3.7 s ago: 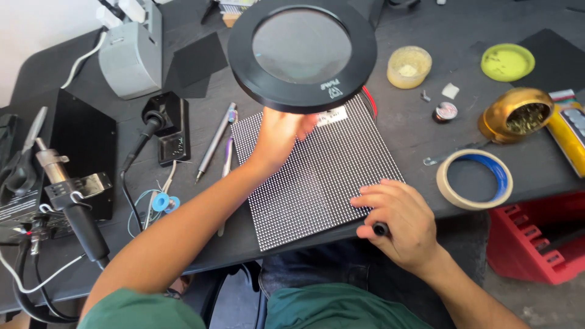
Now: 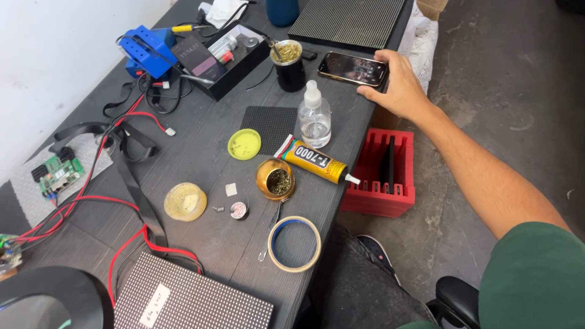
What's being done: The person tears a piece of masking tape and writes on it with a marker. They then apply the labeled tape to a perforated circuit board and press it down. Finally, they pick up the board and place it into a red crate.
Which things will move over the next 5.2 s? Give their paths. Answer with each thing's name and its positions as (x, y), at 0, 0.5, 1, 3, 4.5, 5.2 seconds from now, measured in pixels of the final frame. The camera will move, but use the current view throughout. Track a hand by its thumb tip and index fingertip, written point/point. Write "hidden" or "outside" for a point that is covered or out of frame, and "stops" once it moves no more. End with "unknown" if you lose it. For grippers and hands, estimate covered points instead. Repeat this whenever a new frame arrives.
right hand: (361, 90)/(377, 55) (354, 92)/(359, 71) unknown

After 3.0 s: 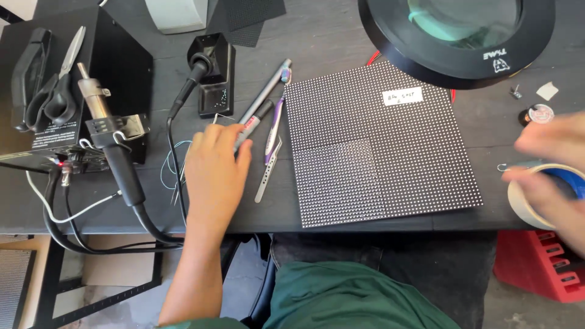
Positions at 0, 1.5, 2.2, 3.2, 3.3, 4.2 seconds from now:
black marker cap: (264, 110) (437, 222) (435, 215) stops
left hand: (247, 143)/(242, 130) (374, 81)/(372, 95) (382, 82)/(379, 92) (385, 78)/(384, 86) (385, 77)/(384, 86) (388, 73)/(388, 78)
right hand: (520, 174)/(524, 141) (441, 232)/(435, 218) (437, 222)/(431, 213) stops

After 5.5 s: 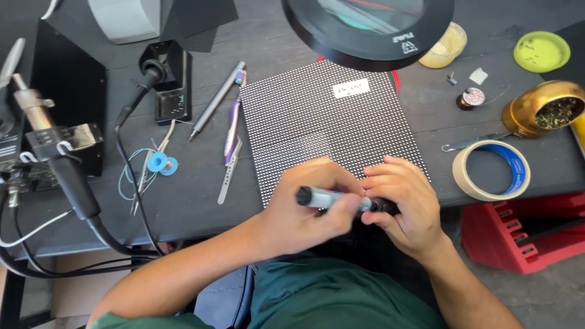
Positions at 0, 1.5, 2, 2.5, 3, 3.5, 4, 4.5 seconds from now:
square black LED panel: (331, 131) (331, 131) (331, 131) (326, 135) (330, 133) (332, 133) (337, 124) (310, 94)
grey marker pen: (334, 199) (215, 149) (215, 157) (215, 157) (215, 157) (215, 157) (215, 157) hidden
black marker cap: (384, 207) (218, 126) (218, 125) (218, 125) (218, 125) (218, 125) (218, 125) hidden
black magnifying lamp: (367, 16) outside outside stops
left hand: (354, 197)/(358, 200) (229, 184)/(221, 173) (336, 219)/(320, 180) (276, 234)/(217, 152) (250, 212)/(224, 164) (323, 210)/(343, 156) (305, 205)/(359, 157) (303, 181)/(340, 145)
right hand: (369, 221)/(370, 194) outside (414, 131)/(435, 100) (380, 147)/(394, 108) (387, 138)/(390, 96) (395, 119)/(398, 80) (438, 73)/(419, 65) (409, 68)/(380, 60)

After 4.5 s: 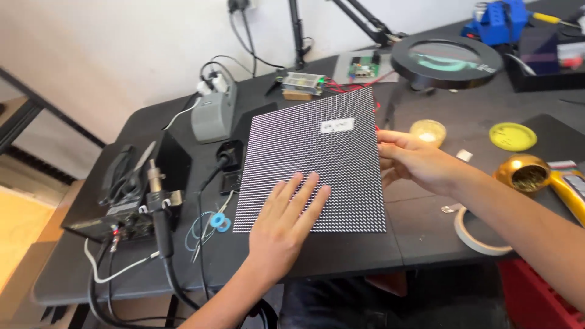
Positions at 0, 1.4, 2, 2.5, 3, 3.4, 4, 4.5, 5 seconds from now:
square black LED panel: (315, 166) (298, 174) (297, 163) (294, 173) (296, 182) (296, 184) (292, 192) (288, 195) (345, 297)
left hand: (304, 209)/(326, 189) (283, 220)/(298, 201) (267, 203)/(289, 184) (265, 212)/(288, 197) (255, 221)/(280, 206) (257, 228)/(282, 210) (259, 232)/(280, 216) (255, 248)/(270, 235) outside
right hand: (375, 149)/(359, 146) (353, 164)/(340, 159) (339, 167)/(328, 161) (348, 181)/(337, 184) (360, 191)/(342, 187) (365, 191)/(348, 187) (357, 200)/(344, 201) (366, 204)/(352, 205) outside

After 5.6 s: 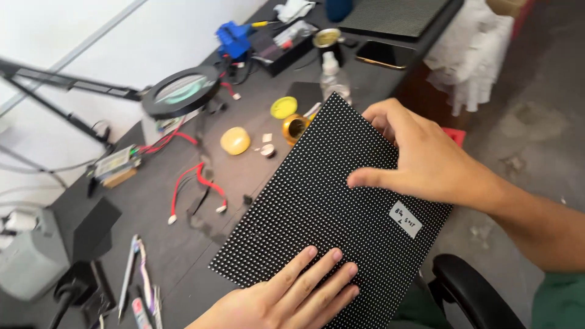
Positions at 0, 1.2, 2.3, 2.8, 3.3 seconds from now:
square black LED panel: (336, 224) (429, 188) (534, 115) outside outside
left hand: (322, 308)/(353, 286) (406, 242)/(439, 235) (338, 247)/(357, 245) unknown
right hand: (350, 185)/(365, 120) (481, 165)/(456, 155) outside outside outside

